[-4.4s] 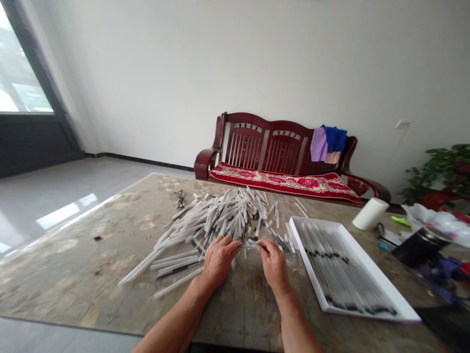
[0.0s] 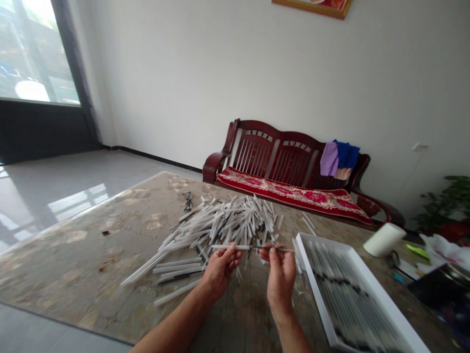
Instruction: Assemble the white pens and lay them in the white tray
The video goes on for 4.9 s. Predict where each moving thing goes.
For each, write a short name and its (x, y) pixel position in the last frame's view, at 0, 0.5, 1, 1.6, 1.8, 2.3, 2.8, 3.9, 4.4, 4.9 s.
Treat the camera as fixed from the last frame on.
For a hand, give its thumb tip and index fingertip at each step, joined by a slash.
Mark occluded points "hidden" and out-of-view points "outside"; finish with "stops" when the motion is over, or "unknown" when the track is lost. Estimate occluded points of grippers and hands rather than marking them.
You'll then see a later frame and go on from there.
white pen: (231, 247) (232, 249) (236, 247) (232, 248) (232, 249) (235, 251) (238, 252) (244, 260) (243, 261) (247, 260)
small dark pen tip: hidden hidden hidden (263, 238) (259, 246) (256, 252) (257, 257) hidden hidden hidden
left hand: (235, 245)/(234, 245) (238, 248)/(237, 247) (236, 246)/(234, 248) (237, 247)/(236, 246) (239, 247)/(237, 247) (242, 250)/(239, 249) (244, 252)/(242, 253) (249, 259)/(247, 260) (249, 259)/(247, 262) (251, 271)/(252, 274)
right hand: (274, 248)/(274, 248) (274, 253)/(273, 254) (262, 256)/(260, 250) (263, 240)/(260, 240) (261, 244)/(261, 243) (256, 253)/(255, 251) (257, 258)/(254, 258) (261, 263)/(256, 281) (261, 265)/(256, 279) (250, 264)/(250, 256)

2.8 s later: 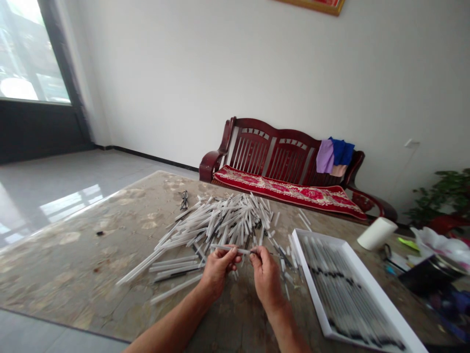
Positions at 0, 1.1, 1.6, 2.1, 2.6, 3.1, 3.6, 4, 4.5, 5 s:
white pen: (234, 249) (240, 256) (239, 257) (243, 257) (243, 255) (239, 250) (242, 251) (242, 251) (242, 254) (252, 259)
clear pen cap: hidden hidden hidden hidden hidden (291, 264) (266, 256) (264, 257) (262, 258) hidden
left hand: (240, 249)/(238, 250) (245, 255)/(243, 256) (245, 255)/(243, 258) (247, 266)/(248, 269) (242, 251)/(244, 251) (239, 248)/(236, 249) (239, 249)/(237, 250) (238, 248)/(236, 249) (241, 253)/(238, 253) (249, 263)/(245, 256)
right hand: (253, 254)/(250, 254) (256, 259)/(252, 276) (256, 260)/(252, 274) (245, 260)/(246, 252) (256, 258)/(254, 256) (290, 272)/(284, 266) (265, 254)/(265, 253) (265, 256)/(264, 255) (260, 258)/(261, 259) (260, 256)/(255, 257)

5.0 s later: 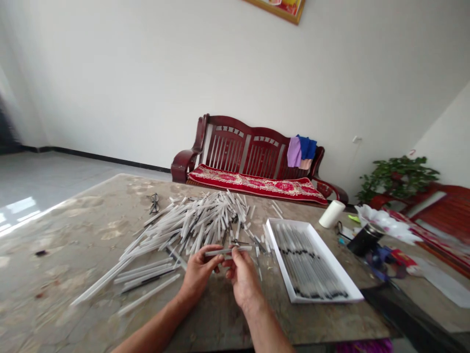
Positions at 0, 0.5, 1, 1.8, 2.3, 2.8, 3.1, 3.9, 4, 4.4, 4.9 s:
white pen: (228, 251) (312, 227) (312, 236) hidden hidden hidden hidden hidden hidden hidden hidden
thin pen refill: hidden hidden hidden hidden hidden hidden (247, 253) (243, 235) (242, 233) (247, 237) (246, 243)
left hand: (224, 256)/(222, 250) (224, 262)/(229, 263) (223, 266)/(229, 266) (222, 262)/(229, 261) (221, 259)/(227, 258) (221, 249)/(225, 256) (216, 246)/(216, 237) (216, 247)/(220, 244) (216, 249)/(219, 244) (217, 251)/(222, 247) (220, 256)/(226, 253)
right hand: (234, 247)/(231, 249) (311, 229)/(312, 234) (312, 236)/(311, 238) (239, 233)/(242, 235) unknown

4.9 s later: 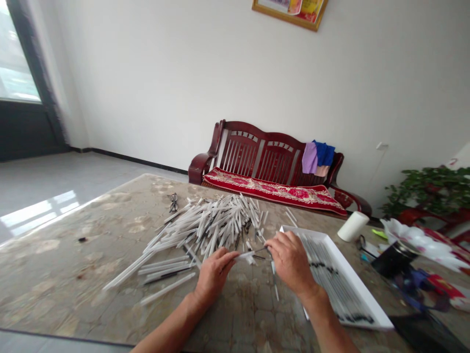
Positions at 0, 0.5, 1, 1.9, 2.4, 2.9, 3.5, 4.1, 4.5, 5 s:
white pen: (241, 255) (234, 251) (234, 251) (229, 246) (226, 254) (214, 244) (211, 242) (215, 244) stops
small dark pen tip: hidden hidden hidden hidden hidden (256, 235) (254, 235) (242, 242) stops
left hand: (234, 258)/(240, 256) (231, 255)/(235, 253) (229, 255)/(235, 253) (227, 254)/(228, 242) (231, 255)/(233, 257) (223, 242)/(222, 244) (217, 239)/(216, 242) (223, 242)/(222, 242) (226, 243)/(224, 243) (226, 245)/(226, 244)
right hand: (268, 246)/(263, 249) (264, 250)/(260, 247) (255, 251)/(250, 250) (250, 251)/(248, 251) (254, 247)/(250, 247) (256, 239)/(253, 238) (253, 235)/(254, 235) (242, 242)/(243, 240) stops

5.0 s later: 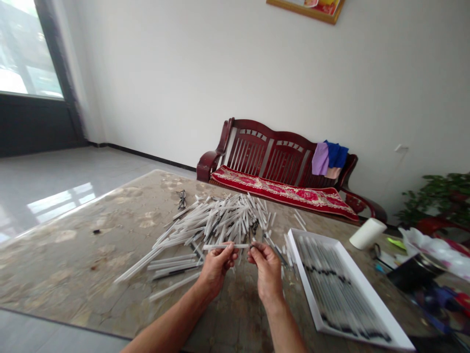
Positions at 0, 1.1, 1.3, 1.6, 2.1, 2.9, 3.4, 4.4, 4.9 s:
white pen: (225, 246) (232, 251) (233, 253) (236, 256) (237, 256) (239, 258) (241, 260) (309, 235) hidden
left hand: (234, 246)/(234, 245) (240, 251)/(239, 253) (241, 252)/(240, 256) (243, 255)/(242, 258) (244, 255)/(242, 259) (247, 260)/(244, 262) (252, 269)/(249, 268) (251, 275)/(252, 278) unknown
right hand: (252, 247)/(253, 244) (253, 253)/(251, 258) (253, 256)/(251, 264) (258, 255)/(253, 276) (257, 259)/(252, 276) (261, 261)/(253, 286) (256, 276)/(257, 292) (310, 232)/(307, 234) (247, 195)/(248, 193)

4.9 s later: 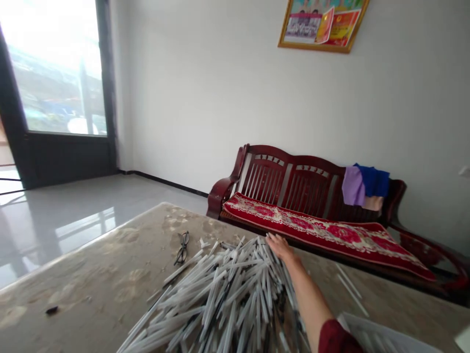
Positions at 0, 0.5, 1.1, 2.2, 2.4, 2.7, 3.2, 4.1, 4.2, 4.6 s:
pile of white pen barrels: (220, 289) (215, 296) (225, 317) (213, 311) (211, 311) (217, 312) (226, 306) (227, 305) (226, 306) (227, 312)
right hand: (267, 238)/(269, 234) (261, 275)/(256, 265) (289, 261)/(284, 260) (267, 320)/(258, 302) outside/(257, 329) outside outside outside outside outside

